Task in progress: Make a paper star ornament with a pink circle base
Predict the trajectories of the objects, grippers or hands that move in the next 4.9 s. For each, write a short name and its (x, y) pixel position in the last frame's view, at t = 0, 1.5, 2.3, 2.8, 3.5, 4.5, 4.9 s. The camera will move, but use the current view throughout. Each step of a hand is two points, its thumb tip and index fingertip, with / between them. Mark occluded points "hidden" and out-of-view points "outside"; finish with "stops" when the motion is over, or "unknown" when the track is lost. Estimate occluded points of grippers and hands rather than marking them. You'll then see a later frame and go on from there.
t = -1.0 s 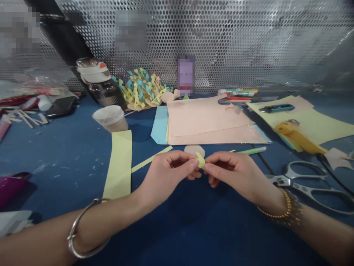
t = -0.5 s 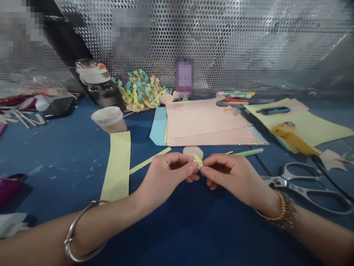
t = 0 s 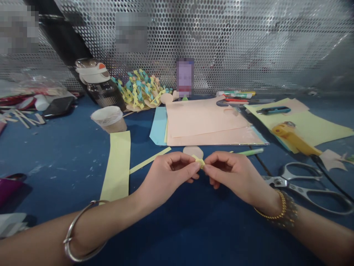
right hand: (202, 169)/(204, 173) (201, 170)/(199, 171) (202, 171)/(205, 176) (201, 168)/(205, 173) (203, 167)/(206, 173) (205, 165)/(201, 166) (203, 165)/(204, 172)

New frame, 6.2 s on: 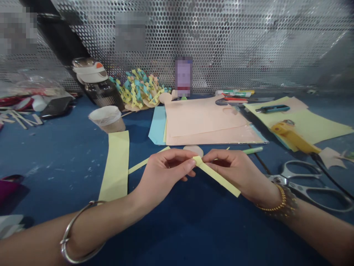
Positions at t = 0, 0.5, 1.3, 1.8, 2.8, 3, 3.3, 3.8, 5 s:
left hand: (198, 161)/(198, 157) (199, 166)/(199, 160) (199, 163)/(197, 169) (197, 166)/(200, 160) (200, 163)/(200, 163) (201, 163)/(202, 164) (199, 162)/(201, 166) (197, 160)/(199, 155) (197, 164)/(198, 157)
right hand: (200, 167)/(197, 165) (200, 172)/(203, 171) (200, 170)/(204, 173) (202, 167)/(207, 172) (200, 171)/(198, 161) (202, 170)/(198, 163) (201, 169)/(197, 159) (201, 164)/(204, 171) (205, 167)/(199, 171)

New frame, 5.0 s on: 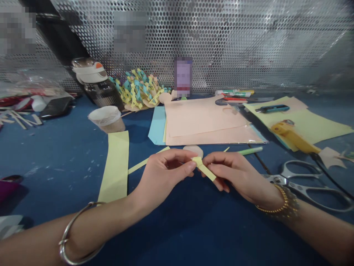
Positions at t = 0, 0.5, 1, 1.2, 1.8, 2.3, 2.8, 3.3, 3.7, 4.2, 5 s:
left hand: (197, 164)/(198, 158) (199, 166)/(199, 160) (200, 169)/(198, 163) (200, 166)/(198, 167) (199, 163)/(198, 169) (199, 167)/(196, 166) (200, 167)/(200, 158) (200, 166)/(200, 159) (199, 167)/(203, 158) (198, 169)/(203, 156) (199, 171)/(203, 158)
right hand: (205, 168)/(198, 172) (198, 176)/(203, 175) (200, 169)/(205, 174) (200, 171)/(204, 175) (202, 170)/(203, 174) (204, 165)/(199, 160) (200, 170)/(200, 168) (202, 166)/(203, 169) (201, 167)/(202, 169) (203, 163)/(202, 161) (201, 165)/(206, 169)

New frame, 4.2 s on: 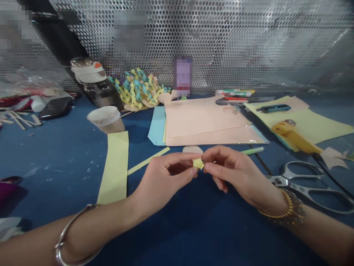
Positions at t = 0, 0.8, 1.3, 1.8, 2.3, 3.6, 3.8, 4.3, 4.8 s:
right hand: (203, 165)/(202, 162) (201, 166)/(206, 170) (202, 168)/(208, 168) (200, 170)/(209, 169) (201, 167)/(203, 166) stops

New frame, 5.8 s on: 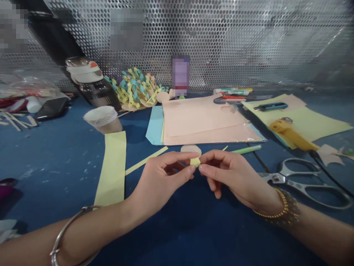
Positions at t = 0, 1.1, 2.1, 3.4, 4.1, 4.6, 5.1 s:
right hand: (197, 170)/(198, 167) (197, 172)/(198, 169) (199, 162)/(199, 167) (200, 161)/(200, 167) (199, 163)/(199, 167) (203, 164)/(202, 164) (203, 163)/(201, 164)

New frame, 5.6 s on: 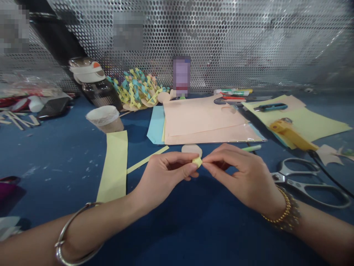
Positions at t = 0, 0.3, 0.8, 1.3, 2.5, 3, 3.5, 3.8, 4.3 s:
right hand: (206, 163)/(203, 166) (207, 163)/(203, 161) (208, 162)/(205, 163) (207, 161)/(204, 162) (204, 162)/(202, 161) (204, 161)/(202, 163) (203, 162)/(204, 164) (205, 159)/(203, 157) (202, 160)/(202, 159)

